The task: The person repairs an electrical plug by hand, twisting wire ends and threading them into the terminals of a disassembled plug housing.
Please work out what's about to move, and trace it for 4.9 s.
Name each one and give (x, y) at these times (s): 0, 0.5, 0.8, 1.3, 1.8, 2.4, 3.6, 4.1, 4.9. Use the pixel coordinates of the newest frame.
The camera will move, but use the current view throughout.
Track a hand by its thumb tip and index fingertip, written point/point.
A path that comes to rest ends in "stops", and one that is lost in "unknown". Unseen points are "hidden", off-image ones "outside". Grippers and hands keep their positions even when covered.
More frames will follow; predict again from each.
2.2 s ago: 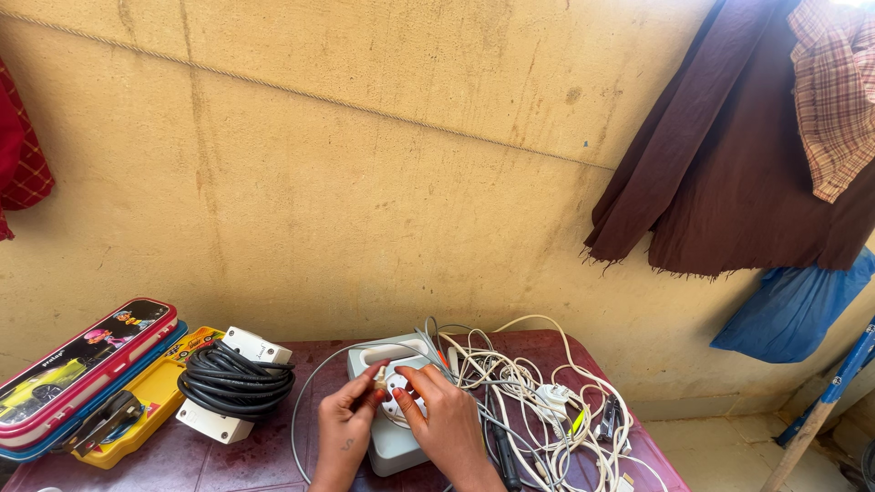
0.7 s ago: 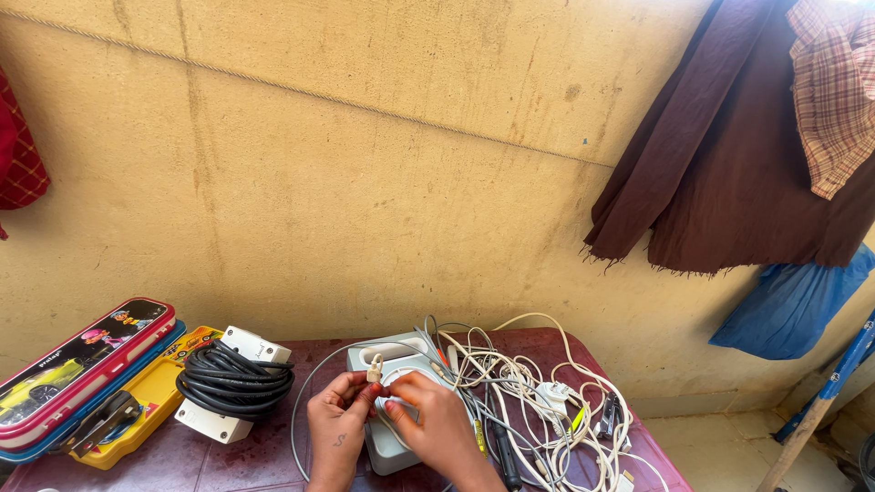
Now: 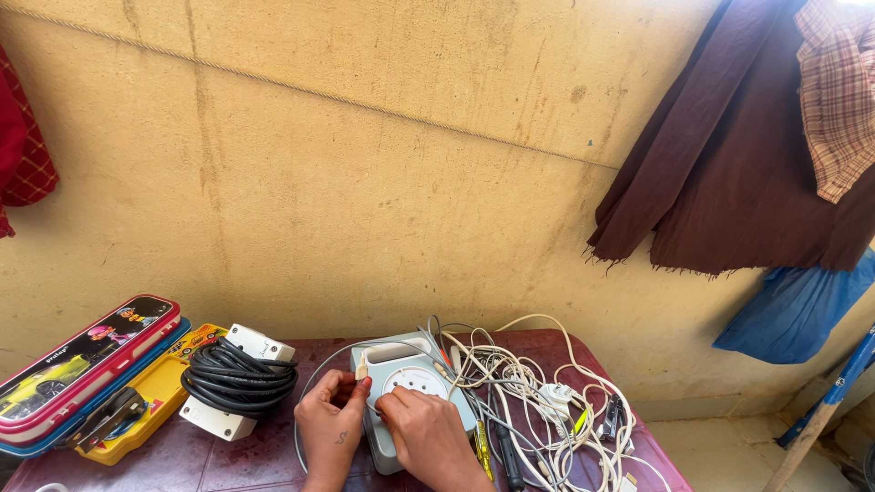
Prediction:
cream cable with connector end: (364, 379) (374, 384) (387, 384) (397, 394) (397, 388) (394, 382) (391, 383) (389, 377) (392, 375)
left hand: (366, 379)/(359, 382) (369, 385)/(364, 381) (376, 390)/(376, 385) (378, 400)/(391, 386) (385, 390)/(391, 378) (404, 393)/(408, 372) (398, 388)/(405, 378) (395, 382)/(400, 366) (394, 388)/(389, 362)
right hand: (387, 419)/(387, 413) (395, 404)/(399, 401) (400, 394)/(409, 389) (406, 393)/(409, 380) (412, 391)/(409, 384) (413, 381)/(399, 387) (405, 387)/(396, 397) (401, 386)/(393, 384) (402, 380)/(402, 387)

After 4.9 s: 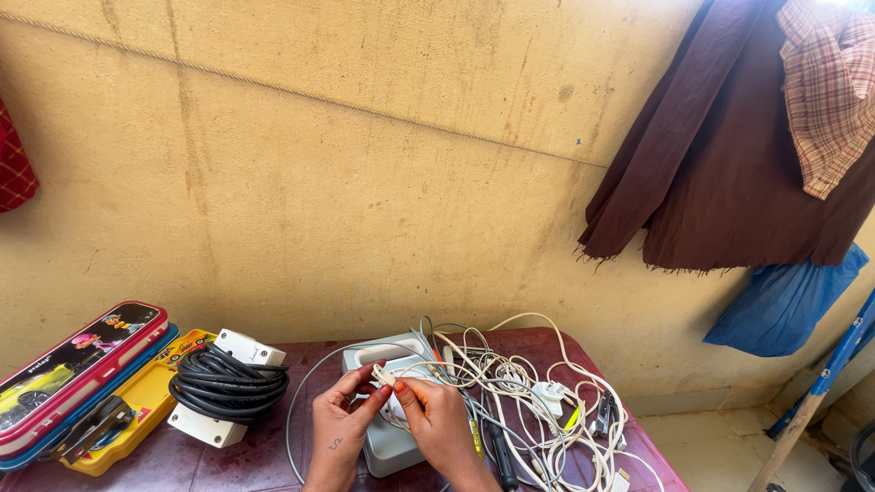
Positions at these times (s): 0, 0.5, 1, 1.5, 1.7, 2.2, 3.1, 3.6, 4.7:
cream cable with connector end: (384, 379) (386, 380) (389, 373) (397, 373) (398, 373) (405, 375) (401, 370) (427, 364) (419, 381)
left hand: (387, 391)/(382, 365) (388, 390)/(373, 364) (386, 388)/(377, 386) (390, 396)/(378, 398) (387, 400)/(375, 384) (393, 403)/(383, 395) (394, 399)/(388, 383) (375, 384)/(375, 380) (390, 390)/(381, 361)
right hand: (394, 383)/(395, 390) (401, 381)/(403, 381) (410, 371)/(405, 383) (421, 366)/(412, 381) (423, 367)/(413, 382) (432, 364)/(417, 378) (428, 367)/(408, 385) (442, 362)/(424, 346) (412, 390)/(415, 384)

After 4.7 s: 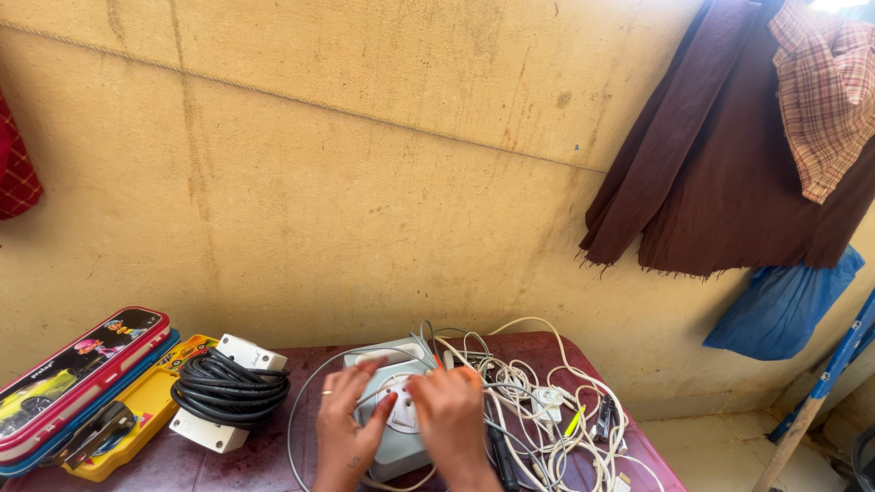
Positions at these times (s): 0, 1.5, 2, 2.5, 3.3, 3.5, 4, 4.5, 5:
cream cable with connector end: (417, 383) (445, 405) (471, 401) (405, 390) (372, 426) (373, 421) (415, 395) (446, 381) (433, 404)
left hand: (389, 392)/(380, 363) (399, 433)/(414, 393) (400, 419)/(395, 371) (356, 382)/(354, 371) (356, 389)/(354, 358) (358, 391)/(362, 360) (353, 380)/(348, 360) (372, 389)/(364, 369) (393, 401)/(394, 381)
right hand: (410, 392)/(413, 386) (486, 379)/(412, 369) (523, 356)/(486, 341) (406, 390)/(407, 362) (374, 486)/(359, 389) (372, 479)/(365, 393) (424, 392)/(421, 374) (562, 343)/(570, 325) (487, 352)/(492, 349)

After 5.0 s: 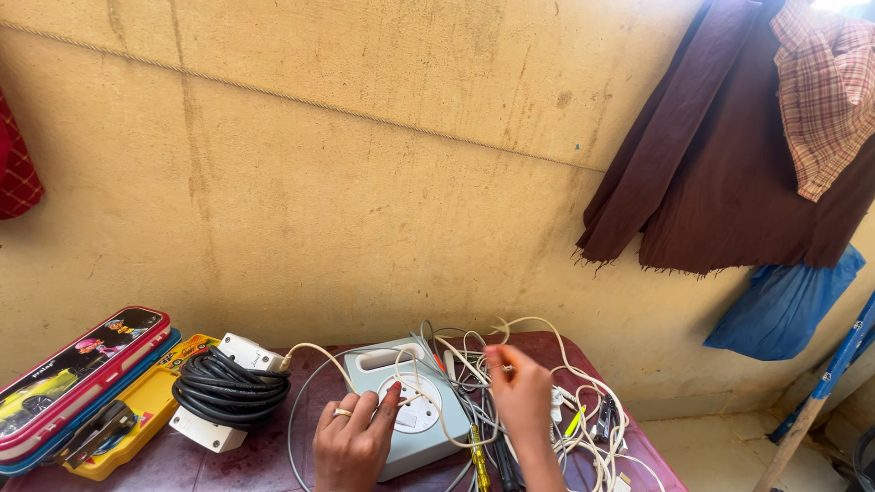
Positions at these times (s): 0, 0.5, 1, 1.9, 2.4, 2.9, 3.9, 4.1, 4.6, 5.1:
cream cable with connector end: (435, 405) (429, 393) (432, 388) (487, 392) (439, 381) (395, 387) (392, 393) (388, 391) (381, 390) (380, 393)
left hand: (395, 401)/(395, 382) (402, 404)/(399, 387) (394, 401)/(394, 381) (370, 396)/(368, 385) (369, 387)/(362, 381) (387, 390)/(381, 384) (398, 409)/(394, 399) (392, 403)/(388, 390) (388, 401)/(387, 380) (388, 399)/(384, 387)
right hand: (488, 353)/(493, 350) (441, 389)/(435, 370) (471, 377)/(464, 365) (646, 377)/(635, 372) (563, 344)/(583, 333) (402, 388)/(399, 379) (402, 396)/(396, 381) (398, 397)/(393, 380) (393, 409)/(389, 385) (393, 404)/(389, 393)

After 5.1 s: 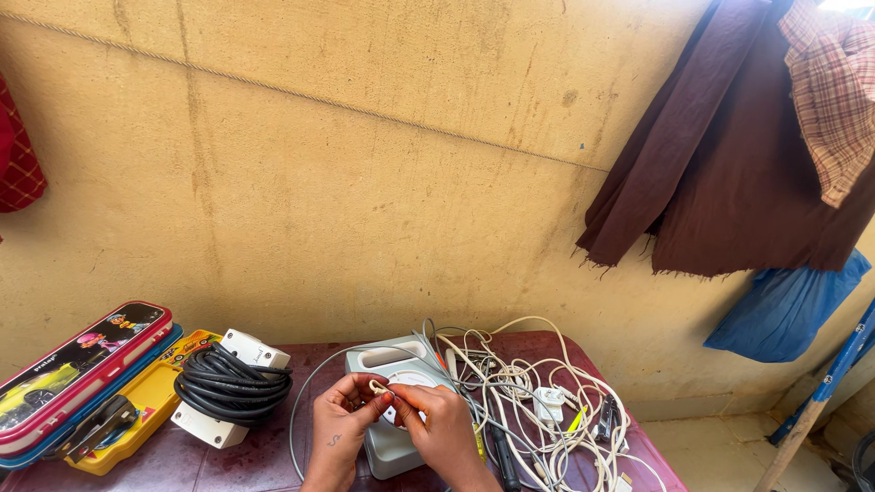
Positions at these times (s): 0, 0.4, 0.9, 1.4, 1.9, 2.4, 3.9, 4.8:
cream cable with connector end: (380, 390) (391, 396) (393, 400) (397, 399) (408, 402) (405, 404) (393, 396) (403, 421)
left hand: (388, 396)/(385, 384) (396, 402)/(391, 386) (385, 407)/(390, 391) (387, 406)/(390, 394) (387, 413)/(396, 376) (383, 417)/(389, 384) (385, 409)/(385, 397) (390, 428)/(390, 417)
right hand: (394, 401)/(389, 390) (417, 404)/(404, 393) (417, 403)/(403, 395) (422, 403)/(407, 395) (415, 403)/(416, 409) (411, 404)/(414, 407) (400, 414)/(398, 411) (402, 417)/(414, 407)

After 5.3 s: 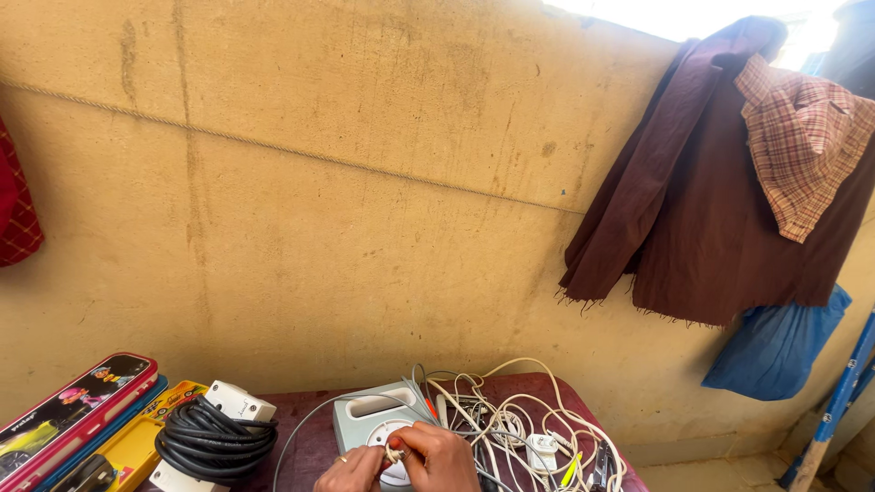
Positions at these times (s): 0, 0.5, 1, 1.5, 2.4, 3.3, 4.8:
cream cable with connector end: (394, 454) (350, 426) (381, 437) (366, 436) (390, 457) (371, 443) (396, 449)
left hand: (389, 456)/(379, 455) (326, 438)/(323, 447) (355, 445)/(354, 442) (352, 442)/(353, 442) (376, 459)/(368, 461) (350, 453)/(355, 453) (379, 461)/(381, 452)
right hand: (395, 446)/(396, 441) (371, 466)/(385, 467) (398, 426)/(403, 425) (380, 469)/(379, 465) (397, 445)/(404, 443) (371, 468)/(374, 460) (403, 452)/(398, 441)

